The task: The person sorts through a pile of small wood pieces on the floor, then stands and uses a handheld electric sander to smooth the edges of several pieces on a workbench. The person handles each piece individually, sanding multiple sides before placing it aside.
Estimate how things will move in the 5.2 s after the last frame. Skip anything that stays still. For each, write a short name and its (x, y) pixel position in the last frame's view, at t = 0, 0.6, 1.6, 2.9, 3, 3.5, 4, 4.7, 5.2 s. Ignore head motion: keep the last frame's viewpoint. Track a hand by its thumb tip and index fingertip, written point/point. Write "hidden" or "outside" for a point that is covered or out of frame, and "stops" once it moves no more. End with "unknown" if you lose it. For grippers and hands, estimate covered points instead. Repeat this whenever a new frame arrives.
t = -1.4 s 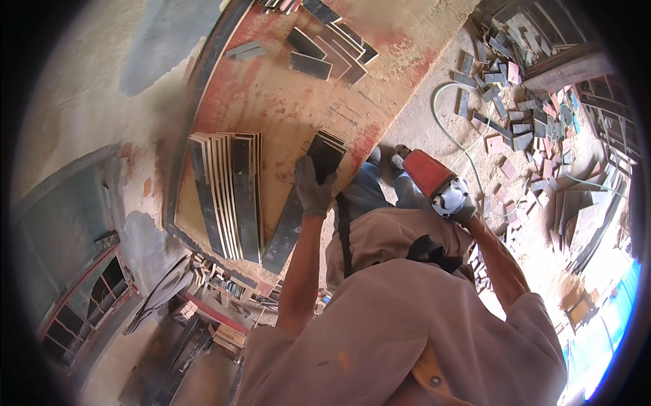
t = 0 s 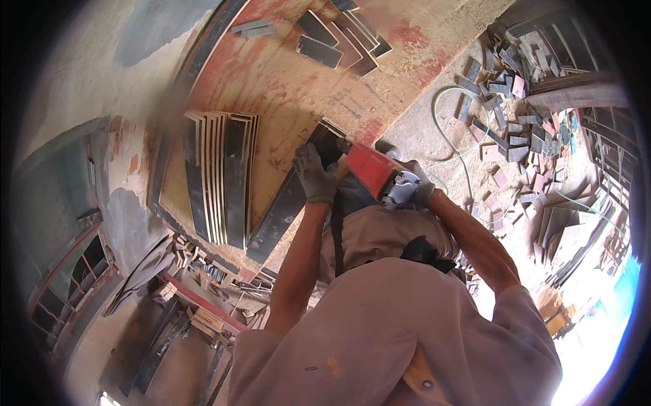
red pneumatic power tool: (376, 173) (380, 169) (372, 186) (434, 216) (435, 213) (427, 177) (406, 181) (363, 167) (373, 169)
long black plywood strip: (282, 211) (282, 211) (279, 215) (231, 179) stops
small black plywood block: (325, 143) (326, 142) (322, 148) (232, 141) stops
small dark gray plywood block: (319, 52) (319, 52) (319, 52) (322, 60) (318, 67) (322, 143) stops
left hand: (333, 164)/(309, 144) (335, 163)/(309, 142) (325, 181)/(298, 160) (313, 58)/(316, 50) (309, 73)/(306, 65) (325, 160)/(299, 141) (327, 165)/(302, 142) stops
right hand: (398, 166)/(377, 166) (396, 166)/(380, 163) (387, 192)/(374, 180) (428, 256)/(433, 243) (427, 256)/(432, 244) (422, 207)/(423, 196) (407, 204)/(408, 181) (375, 181)/(371, 169) (384, 172)/(374, 163)

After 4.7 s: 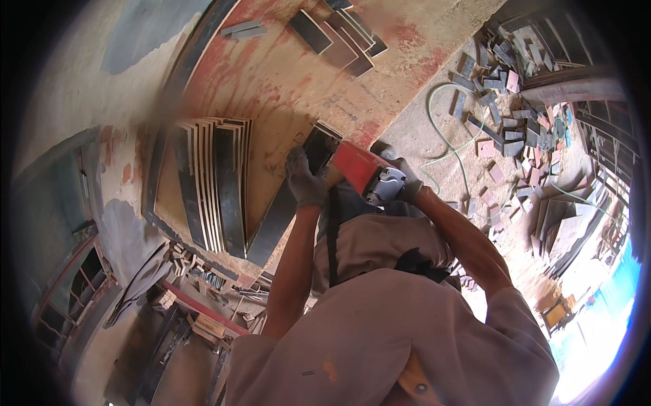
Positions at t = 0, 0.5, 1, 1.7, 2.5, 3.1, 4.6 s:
red pneumatic power tool: (362, 171) (372, 171) (347, 189) (420, 163) (430, 210) (433, 186) (382, 174)
long black plywood strip: (279, 212) (279, 212) (278, 217) (223, 207) (225, 195) stops
small dark gray plywood block: (319, 147) (319, 145) (318, 149) (239, 156) (222, 153) stops
small black plywood block: (309, 31) (309, 31) (309, 31) (309, 31) (304, 28) (318, 146) (321, 145)
left hand: (323, 169)/(301, 148) (324, 166)/(302, 145) (317, 179)/(295, 161) (262, 178)/(231, 166) (330, 41)/(305, 51) (317, 168)/(296, 149) (322, 168)/(303, 148)
right hand: (375, 185)/(370, 172) (383, 174)/(372, 165) (364, 202)/(348, 173) (440, 172)/(428, 172) (427, 236)/(429, 226) (435, 219)/(440, 205) (397, 172)/(385, 165)

